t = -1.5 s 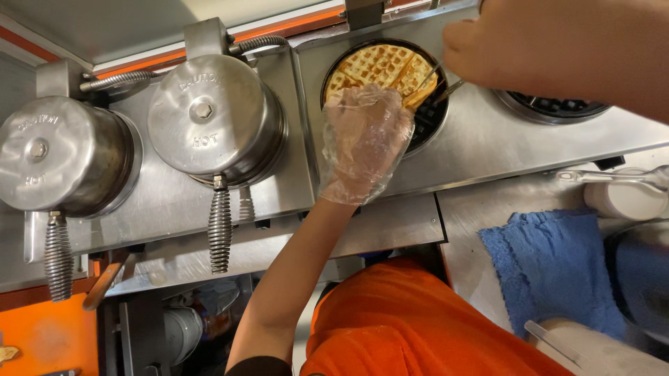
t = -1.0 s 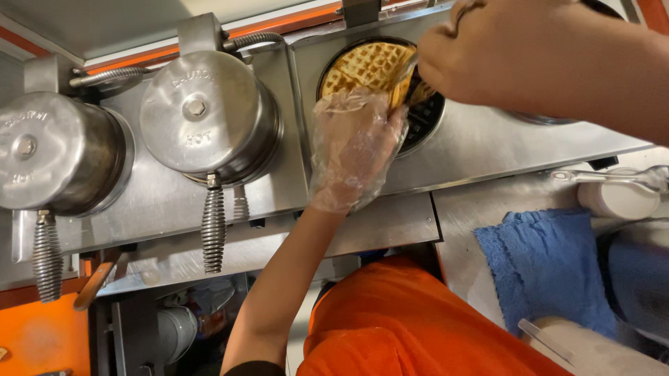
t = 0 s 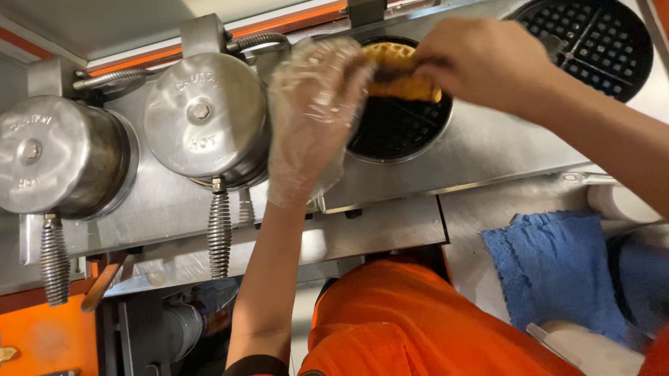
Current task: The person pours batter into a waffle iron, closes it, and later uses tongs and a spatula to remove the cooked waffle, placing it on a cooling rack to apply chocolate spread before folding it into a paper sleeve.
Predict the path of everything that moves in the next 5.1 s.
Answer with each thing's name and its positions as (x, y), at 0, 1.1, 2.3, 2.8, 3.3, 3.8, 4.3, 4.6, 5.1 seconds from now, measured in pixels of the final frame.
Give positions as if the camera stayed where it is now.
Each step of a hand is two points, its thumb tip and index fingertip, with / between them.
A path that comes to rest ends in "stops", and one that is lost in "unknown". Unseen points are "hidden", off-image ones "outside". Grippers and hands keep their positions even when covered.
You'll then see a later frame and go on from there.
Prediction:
round golden waffle: (395, 73) (467, 91) outside outside outside outside outside (5, 239) (24, 346)
metal tongs: (408, 67) (530, 148) outside (87, 317) (55, 327) (37, 357) (14, 339) (39, 241) (37, 319)
left hand: (364, 82)/(361, 59) (315, 143)/(371, 118) outside outside (13, 375)/(8, 362) outside outside outside outside
right hand: (425, 81)/(421, 62) (502, 165)/(508, 145) outside/(70, 367) (100, 319)/(102, 309) (72, 325)/(57, 316) (37, 359)/(14, 359) (21, 341)/(12, 337) (58, 250)/(62, 246) (51, 307)/(43, 300)

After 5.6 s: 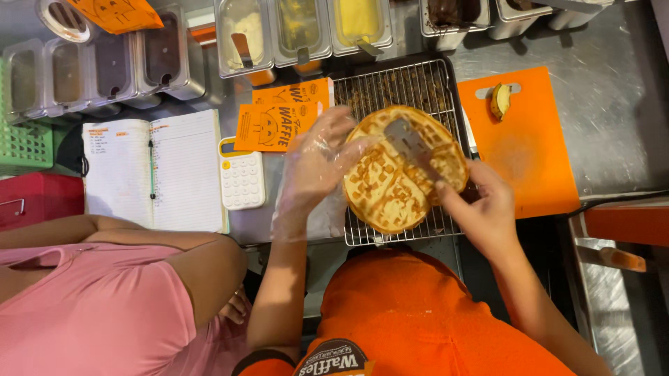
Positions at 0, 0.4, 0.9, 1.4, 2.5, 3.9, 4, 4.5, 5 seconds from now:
round golden waffle: (403, 168) (404, 175) (664, 76) (577, 91) (498, 112) (408, 182) (415, 187) (389, 176) (431, 150)
metal tongs: (429, 167) (451, 190) (630, 134) (586, 152) (525, 143) (451, 197) (445, 203) (415, 182) (450, 170)
left hand: (359, 144)/(336, 112) (393, 165)/(393, 156) (367, 183)/(356, 155) (291, 174)/(285, 163) (283, 164)/(276, 153) (400, 184)/(399, 168) (405, 189)/(402, 164) (303, 151)/(281, 128) (292, 160)/(274, 139)
right hand: (449, 185)/(454, 169) (445, 208)/(443, 178) (599, 158)/(607, 158) (558, 162)/(565, 163) (519, 165)/(529, 166) (434, 208)/(433, 183) (430, 203)/(432, 181) (439, 197)/(447, 194) (465, 188)/(473, 188)

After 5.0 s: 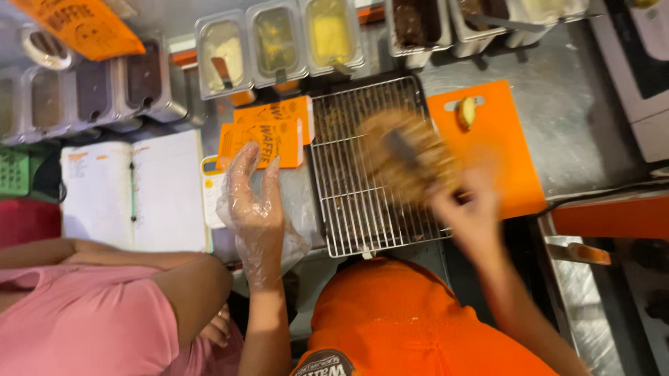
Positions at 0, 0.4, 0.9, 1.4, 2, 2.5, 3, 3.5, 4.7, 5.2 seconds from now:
round golden waffle: (410, 157) (516, 117) (589, 99) (584, 89) (544, 102) (586, 93) (521, 107) (446, 128) (524, 86) (499, 103)
metal tongs: (429, 175) (503, 155) (552, 133) (553, 126) (522, 142) (553, 132) (514, 137) (481, 149) (541, 143) (519, 153)
left hand: (273, 170)/(254, 151) (276, 176)/(260, 158) (276, 174)/(260, 156) (269, 172)/(252, 157) (274, 172)/(260, 159) (282, 174)/(269, 162) (271, 178)/(263, 167) (267, 163)/(265, 148) (311, 159)/(300, 143) (269, 170)/(264, 156)
right hand: (444, 193)/(451, 192) (488, 171)/(502, 172) (540, 157)/(552, 165) (531, 159)/(541, 166) (509, 165)/(516, 167) (534, 166)/(539, 160) (518, 161)/(524, 162) (484, 176)/(487, 175) (524, 157)/(527, 147) (496, 161)/(504, 159)

